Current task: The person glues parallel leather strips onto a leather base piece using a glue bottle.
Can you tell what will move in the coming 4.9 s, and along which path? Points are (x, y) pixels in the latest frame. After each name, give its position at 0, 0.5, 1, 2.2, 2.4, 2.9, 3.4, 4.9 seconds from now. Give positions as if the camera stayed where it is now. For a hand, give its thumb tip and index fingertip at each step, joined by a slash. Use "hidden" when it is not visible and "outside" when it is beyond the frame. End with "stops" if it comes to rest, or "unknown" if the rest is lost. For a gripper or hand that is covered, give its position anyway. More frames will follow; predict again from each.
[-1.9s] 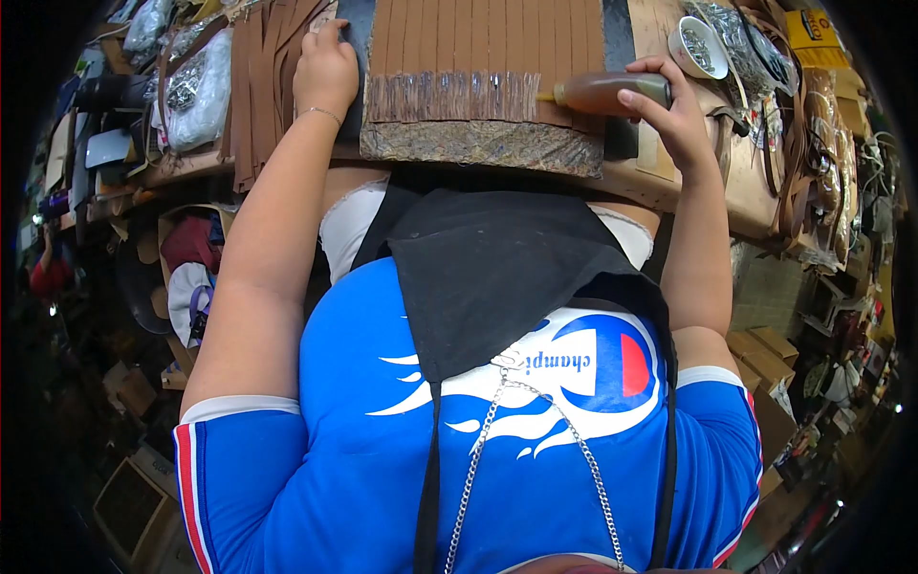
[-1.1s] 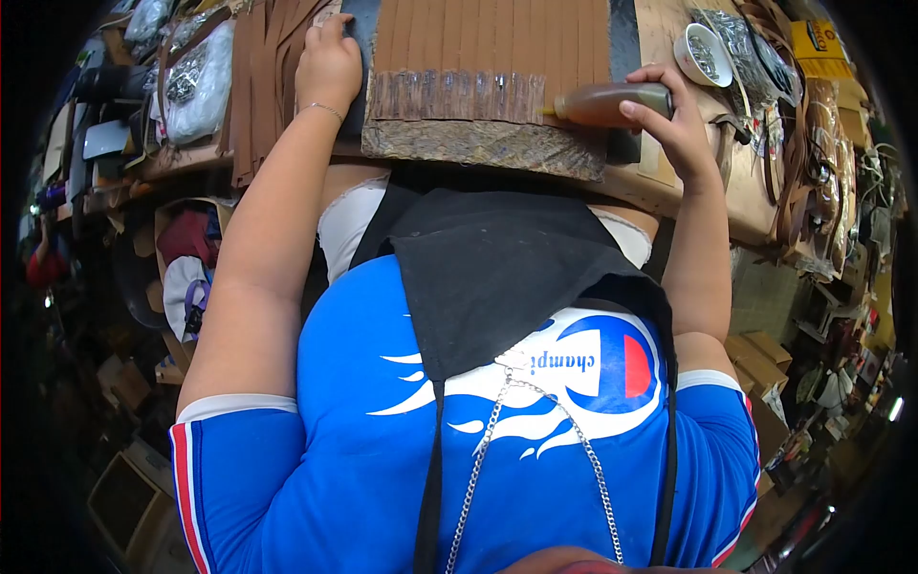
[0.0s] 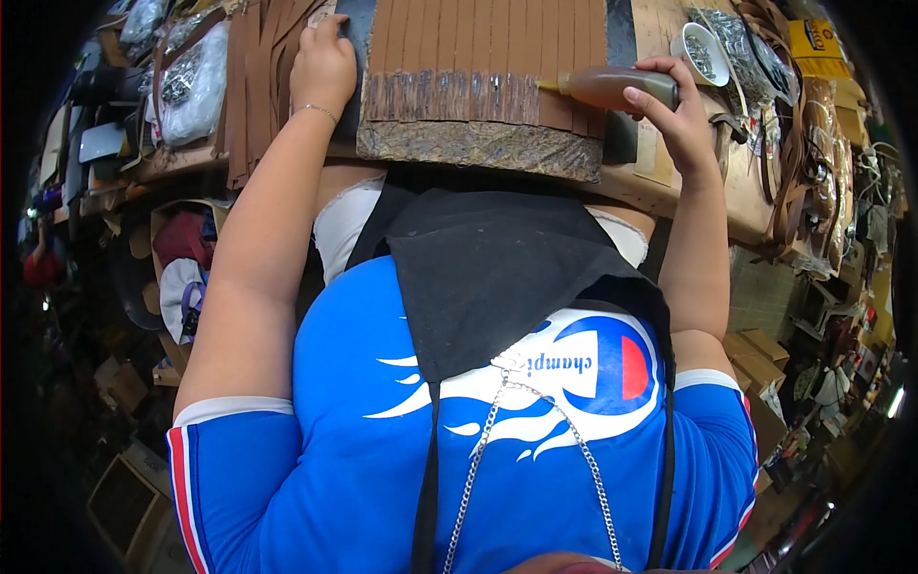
amber glue squeeze bottle: (614, 89) (618, 106) (621, 110) (626, 82) (624, 106) (627, 109) (626, 93) (634, 96)
right hand: (629, 92)/(638, 68) (631, 103)/(639, 77) (635, 108)/(640, 83) (638, 87)/(647, 62) (640, 101)/(644, 76) (643, 105)/(646, 80) (640, 95)/(646, 72) (648, 97)/(654, 76)

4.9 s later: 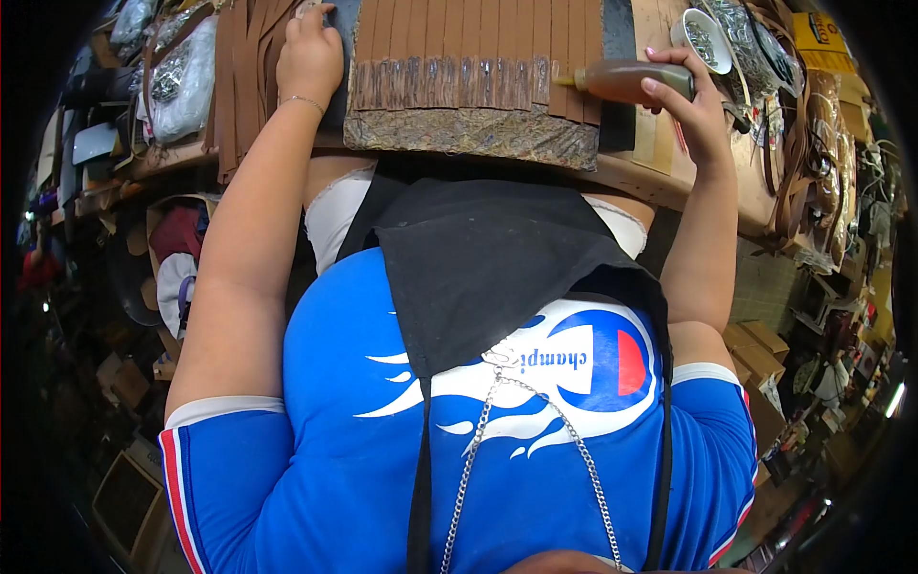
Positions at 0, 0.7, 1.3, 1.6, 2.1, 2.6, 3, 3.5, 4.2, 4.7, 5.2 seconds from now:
amber glue squeeze bottle: (631, 82) (629, 98) (650, 78) (662, 87) (660, 73) (642, 69) (635, 97) (637, 100) (637, 89) (637, 113) (634, 98)
left hand: (324, 27)/(329, 6) (325, 28)/(329, 7) outside outside outside (309, 3)/outside stops
right hand: (646, 83)/(653, 61) (647, 97)/(650, 71) (686, 91)/(675, 74) (694, 100)/(674, 81) (684, 82)/(687, 64) (654, 71)/(661, 51) (648, 98)/(651, 72) (650, 104)/(655, 79) (653, 92)/(659, 69) (651, 112)/(656, 86) (647, 103)/(652, 78)

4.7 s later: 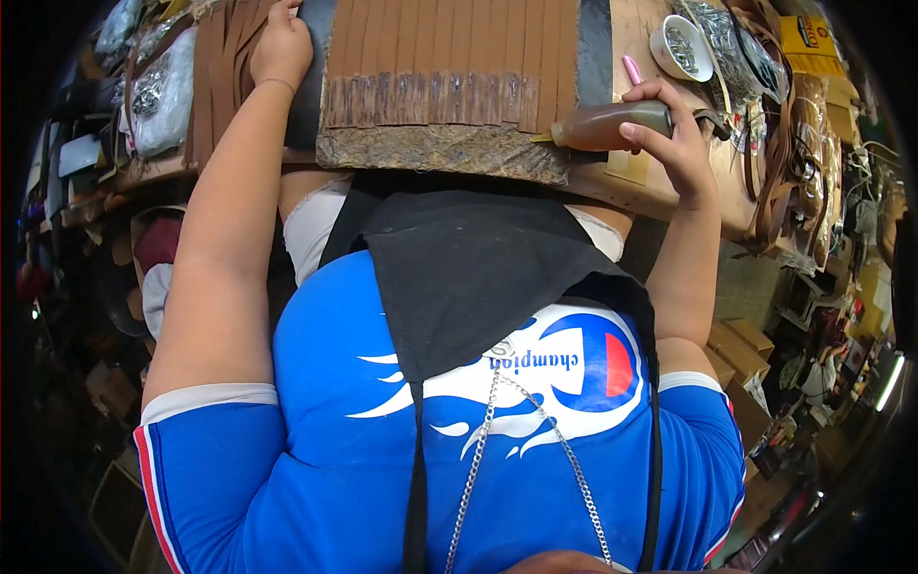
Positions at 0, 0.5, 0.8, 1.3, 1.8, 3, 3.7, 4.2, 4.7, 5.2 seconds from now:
amber glue squeeze bottle: (610, 126) (607, 112) (617, 101) (617, 122) (621, 127) (632, 96) (624, 130) (639, 100) (636, 108) (637, 121)
right hand: (624, 126)/(631, 98) (620, 117)/(627, 90) (633, 106)/(641, 81) (634, 119)/(640, 92) (636, 124)/(643, 97) (646, 101)/(655, 79) (638, 132)/(645, 105) (653, 105)/(662, 80) (654, 108)/(659, 84) (654, 120)/(659, 96)

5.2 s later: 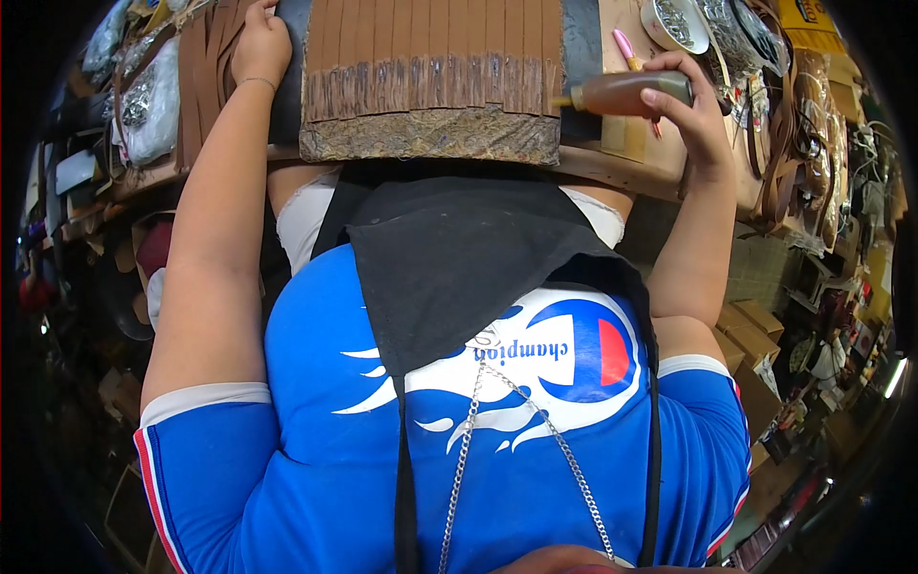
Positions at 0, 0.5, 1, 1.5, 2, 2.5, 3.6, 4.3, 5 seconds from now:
amber glue squeeze bottle: (628, 95) (632, 101) (633, 111) (640, 76) (634, 99) (626, 95) (636, 63) (626, 61) (656, 65)
right hand: (646, 93)/(651, 68) (651, 96)/(655, 71) (652, 106)/(654, 79) (659, 82)/(664, 57) (652, 96)/(653, 70) (642, 92)/(645, 66) (654, 63)/(659, 43) (645, 60)/(649, 39) (680, 81)/(690, 67)

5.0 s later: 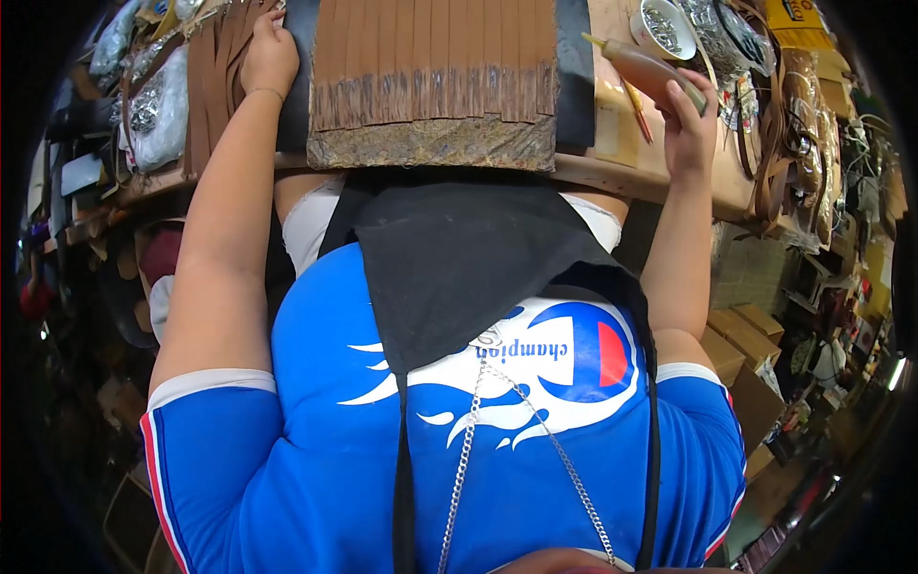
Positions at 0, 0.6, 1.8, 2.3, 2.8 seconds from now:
amber glue squeeze bottle: (645, 73) (629, 110) stops
board with parallel brown leather strips: (433, 53) (433, 53) (817, 82) (833, 164) (820, 166)
left hand: (277, 26)/(277, 13) (295, 25)/(303, 13) (304, 27)/(320, 7) outside outside
right hand: (667, 87)/(677, 72) (619, 82)/(637, 86) (813, 163)/(822, 158) (830, 186)/(832, 179) (800, 167)/(790, 169)

